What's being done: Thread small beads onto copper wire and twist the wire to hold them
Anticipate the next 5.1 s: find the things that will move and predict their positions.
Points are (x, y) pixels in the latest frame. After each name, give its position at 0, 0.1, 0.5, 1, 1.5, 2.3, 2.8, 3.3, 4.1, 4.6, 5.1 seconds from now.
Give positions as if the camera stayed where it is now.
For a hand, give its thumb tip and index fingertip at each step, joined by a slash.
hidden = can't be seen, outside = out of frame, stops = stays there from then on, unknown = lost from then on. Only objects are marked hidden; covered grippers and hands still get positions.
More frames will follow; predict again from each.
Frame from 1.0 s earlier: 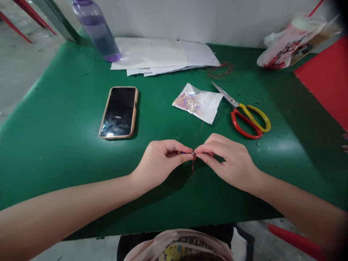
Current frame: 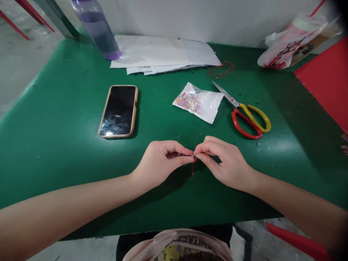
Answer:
left hand: (195, 159)/(192, 157) (195, 159)/(192, 157) (195, 154)/(195, 146) (193, 150)/(198, 154) (195, 156)/(198, 157) (196, 158)/(197, 158) (196, 160)/(198, 161) stops
right hand: (199, 154)/(196, 157) (199, 155)/(196, 157) (203, 151)/(198, 153) (203, 153)/(198, 153) (202, 156)/(198, 155) (202, 158)/(201, 159) (202, 160)/(202, 160) (202, 159)/(202, 157) (199, 169)/(197, 171) (202, 171)/(196, 170) (203, 167)/(200, 169)

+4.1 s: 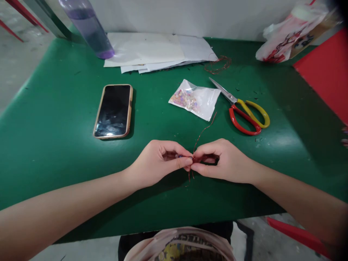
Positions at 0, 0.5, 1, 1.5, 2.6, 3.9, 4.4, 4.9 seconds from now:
right hand: (194, 168)/(193, 170) (198, 170)/(192, 169) (199, 165)/(196, 168) (198, 160)/(194, 154) (196, 157)/(196, 159) (196, 158)/(195, 160) (197, 163)/(196, 160) (199, 159)/(202, 159)

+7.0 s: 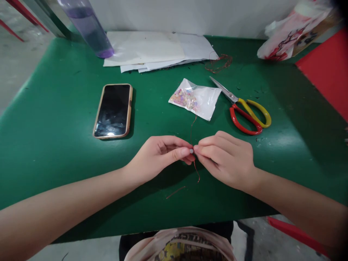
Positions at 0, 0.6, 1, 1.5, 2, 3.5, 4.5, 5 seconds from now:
left hand: (191, 151)/(195, 151) (191, 156)/(189, 154) (191, 157)/(189, 157) (191, 162)/(189, 160) (179, 136)/(188, 144) (191, 153)/(200, 155) (193, 160)/(192, 156) (193, 159)/(191, 155)
right hand: (198, 151)/(201, 155) (198, 154)/(196, 155) (200, 155)/(197, 161) (199, 166)/(195, 169) (205, 152)/(202, 160) (203, 163)/(203, 167) (201, 164)/(201, 165) (199, 160)/(199, 164)

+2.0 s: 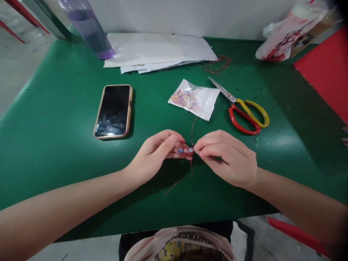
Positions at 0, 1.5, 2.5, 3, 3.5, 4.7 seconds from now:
left hand: (178, 135)/(187, 144) (189, 152)/(199, 154) (192, 159)/(191, 156) (192, 158)/(190, 154) (192, 158)/(192, 154) (179, 139)/(195, 148)
right hand: (203, 151)/(200, 159) (202, 162)/(201, 166) (199, 163)/(199, 164) (198, 159)/(198, 163) (199, 160)/(198, 165) (200, 153)/(198, 160)

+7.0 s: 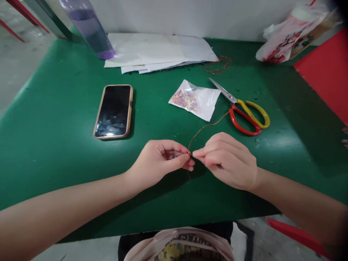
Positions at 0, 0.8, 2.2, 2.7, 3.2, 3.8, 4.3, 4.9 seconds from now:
copper wire strung with blue and pink beads: (188, 152) (179, 142) (188, 148) (190, 149) (191, 152) (194, 149) stops
left hand: (191, 156)/(190, 157) (181, 144)/(180, 146) (174, 130)/(192, 146) (191, 154)/(193, 149) (193, 156)/(194, 157) (179, 138)/(190, 145) (184, 148)/(183, 145) (185, 149)/(182, 146)
right hand: (203, 156)/(208, 167) (209, 138)/(219, 149) (197, 151)/(198, 152) (197, 151)/(196, 152) (196, 158)/(197, 156) (203, 152)/(201, 150) (205, 147)/(205, 148) (206, 148)/(206, 151)

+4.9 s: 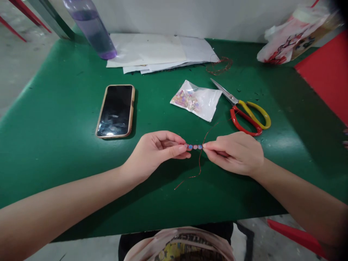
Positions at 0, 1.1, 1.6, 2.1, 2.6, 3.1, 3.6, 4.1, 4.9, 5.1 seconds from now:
copper wire strung with blue and pink beads: (197, 146) (195, 151) (196, 149) (196, 149) (196, 150) (195, 155) (195, 158) stops
left hand: (187, 148)/(184, 145) (190, 152)/(192, 150) (189, 152)/(190, 147) (187, 149)/(189, 150) (189, 152)/(189, 150) (194, 159)/(195, 155) (195, 159)/(197, 159) (196, 161)/(199, 161) (196, 162)/(195, 158) (196, 163)/(194, 159)
right hand: (207, 148)/(208, 151) (205, 153)/(204, 153) (206, 149)/(207, 152) (206, 149)/(208, 153) (206, 150)/(206, 152) (202, 156)/(203, 159) (200, 162)/(202, 161) (204, 163)/(209, 167) (201, 158)/(203, 160) (201, 157)/(201, 163)

